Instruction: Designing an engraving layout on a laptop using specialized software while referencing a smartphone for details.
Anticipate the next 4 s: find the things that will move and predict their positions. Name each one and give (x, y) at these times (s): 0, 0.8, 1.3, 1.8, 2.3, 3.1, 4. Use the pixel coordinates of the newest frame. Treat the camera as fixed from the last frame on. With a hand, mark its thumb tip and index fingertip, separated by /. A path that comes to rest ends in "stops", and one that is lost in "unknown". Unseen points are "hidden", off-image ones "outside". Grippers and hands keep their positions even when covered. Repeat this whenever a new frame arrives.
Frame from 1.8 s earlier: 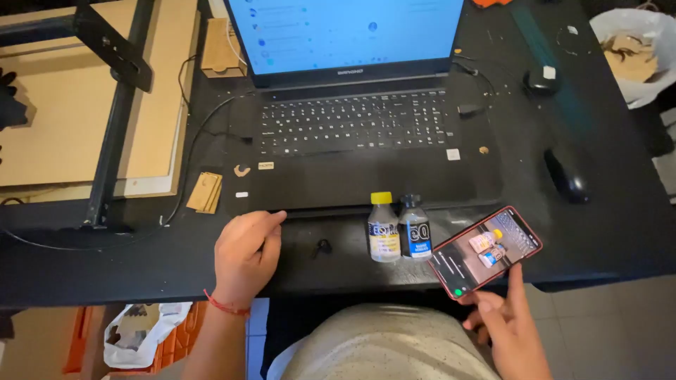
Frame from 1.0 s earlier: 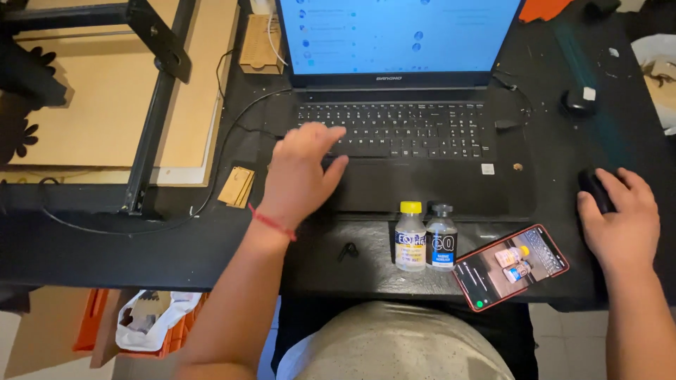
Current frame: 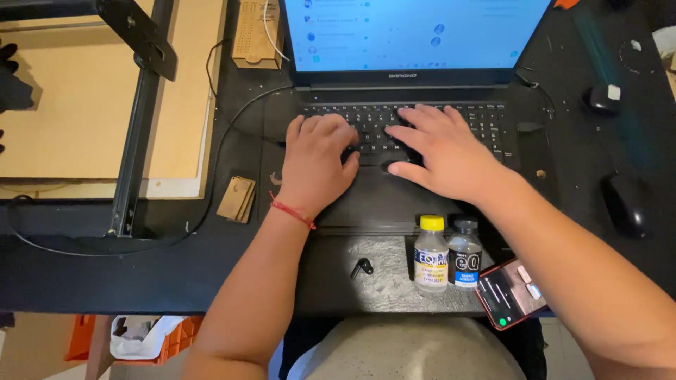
left hand: (355, 155)/(353, 141) (379, 159)/(360, 129) (374, 159)/(353, 124) (380, 159)/(360, 129) (378, 159)/(361, 128) (358, 152)/(352, 122) (358, 155)/(350, 124)
right hand: (391, 167)/(393, 133) (394, 177)/(394, 149) (416, 156)/(419, 122) (402, 163)/(409, 130) (390, 182)/(393, 151) (410, 159)/(416, 142) (410, 160)/(416, 135)

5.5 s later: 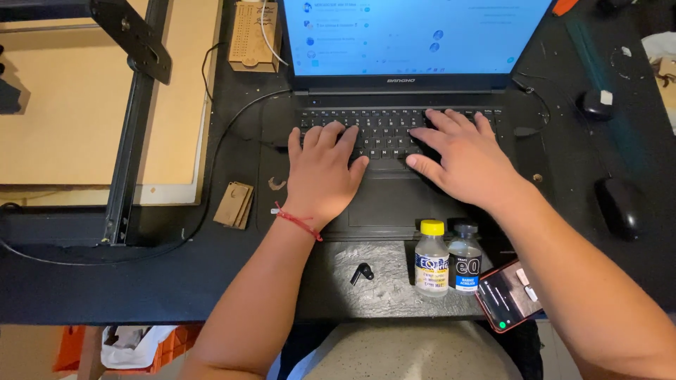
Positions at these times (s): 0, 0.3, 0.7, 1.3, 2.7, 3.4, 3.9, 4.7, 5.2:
left hand: (364, 158)/(353, 129) (360, 160)/(350, 133) (355, 160)/(348, 132) (352, 159)/(346, 131) (359, 158)/(342, 124) (362, 158)/(346, 123) (384, 162)/(364, 126) (394, 267)/(399, 257) (343, 244)/(347, 235)
right hand: (411, 158)/(416, 134) (447, 148)/(431, 122) (440, 148)/(429, 132) (443, 154)/(436, 136) (446, 149)/(429, 119) (553, 160)/(537, 128) (671, 308)/(655, 299) (545, 350)/(524, 328) (543, 353)/(518, 332)

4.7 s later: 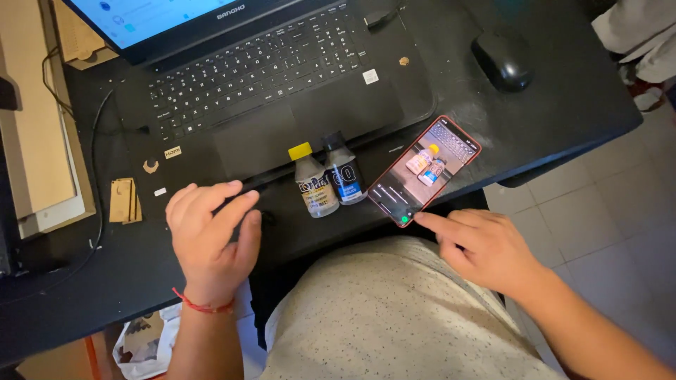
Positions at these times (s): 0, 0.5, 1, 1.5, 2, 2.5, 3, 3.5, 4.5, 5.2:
smartphone in red case: (425, 171) (425, 171) (425, 171) (425, 171) (425, 171) (425, 171) (425, 171) (447, 163) (502, 191) (453, 191)
left hand: (256, 205)/(256, 194) (204, 201)/(206, 191) (186, 196)/(187, 185) (165, 209)/(169, 199) (173, 201)/(170, 190) (196, 191)/(197, 180) (335, 229)/(343, 225) (458, 215)/(457, 149) (544, 222)/(496, 101) (397, 241)/(422, 166)
right hand: (443, 231)/(420, 218) (445, 235)/(418, 223) (471, 201)/(452, 182) (516, 68)/(524, 35) (488, 70)/(497, 43) (485, 70)/(495, 37) (487, 74)/(498, 38) (487, 74)/(501, 36) (552, 207)/(484, 178) (506, 199)/(412, 189)

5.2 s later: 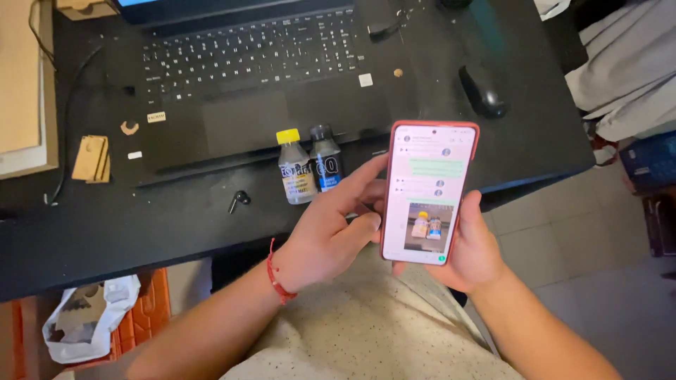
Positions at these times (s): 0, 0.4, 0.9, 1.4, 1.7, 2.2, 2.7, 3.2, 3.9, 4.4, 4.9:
smartphone in red case: (428, 192) (417, 184) (454, 171) (481, 162) (486, 150) (474, 155) (474, 144) stops
small bottle with yellow cap: (296, 168) (296, 168) (296, 168) (292, 168) (259, 141) (182, 148) (245, 179) (319, 243) (292, 173) stops
left hand: (371, 224)/(404, 157) (363, 218)/(392, 160) (269, 186)/(270, 157) (300, 187)/(269, 150) (242, 170)/(249, 123) (92, 211)/(177, 107) (181, 259)/(229, 125) (310, 302)/(308, 219) (301, 186)/(267, 136) (295, 182)/(258, 134) (180, 122)/(168, 105)
right hand: (475, 197)/(391, 181) (459, 188)/(387, 171) (495, 184)/(434, 157) (519, 163)/(481, 153) (535, 153)/(517, 144) (490, 175)/(497, 158) (497, 181)/(505, 144) (355, 273)/(342, 222) (438, 178)/(431, 158) (487, 78)/(493, 51) (474, 81)/(480, 59)

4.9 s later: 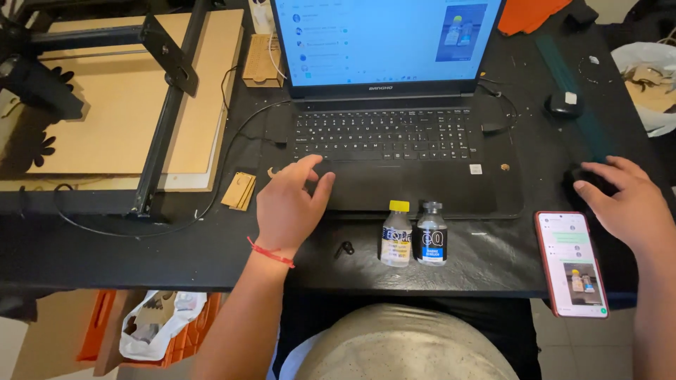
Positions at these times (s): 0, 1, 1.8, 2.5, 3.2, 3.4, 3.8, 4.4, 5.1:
black computer mouse: (591, 186) (575, 186) stops
left hand: (327, 175)/(321, 161) (358, 152)/(352, 125) (339, 148)/(340, 123) (337, 152)/(333, 129) (345, 148)/(336, 125) (346, 149)/(336, 128) (338, 146)/(325, 123) (337, 152)/(330, 130) (337, 151)/(336, 134)
right hand: (581, 182)/(587, 163) (387, 157)/(393, 130) (381, 159)/(391, 136) (372, 163)/(380, 139) (364, 171)/(368, 150) (362, 171)/(369, 148) (365, 154)/(378, 131) (374, 154)/(389, 130) (363, 164)/(374, 143)

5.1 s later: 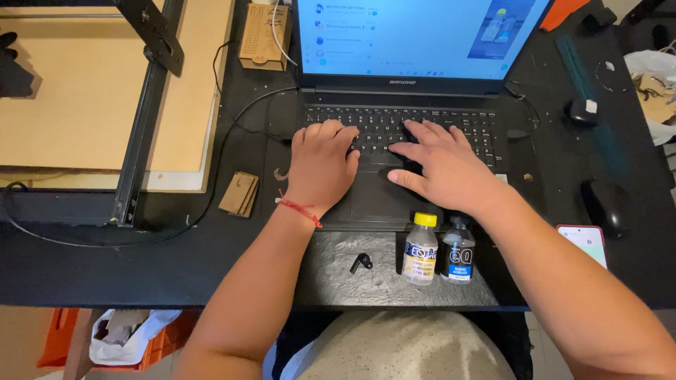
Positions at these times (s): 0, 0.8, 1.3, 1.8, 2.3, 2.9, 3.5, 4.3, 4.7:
left hand: (352, 152)/(353, 135) (349, 146)/(348, 119) (353, 151)/(349, 126) (354, 153)/(350, 130) stops
right hand: (389, 174)/(397, 148) (407, 161)/(415, 134) (408, 158)/(415, 132) (408, 159)/(415, 132) (413, 157)/(419, 128) (437, 163)/(429, 153) (436, 161)/(425, 151) (422, 156)/(421, 127) (422, 162)/(422, 147)

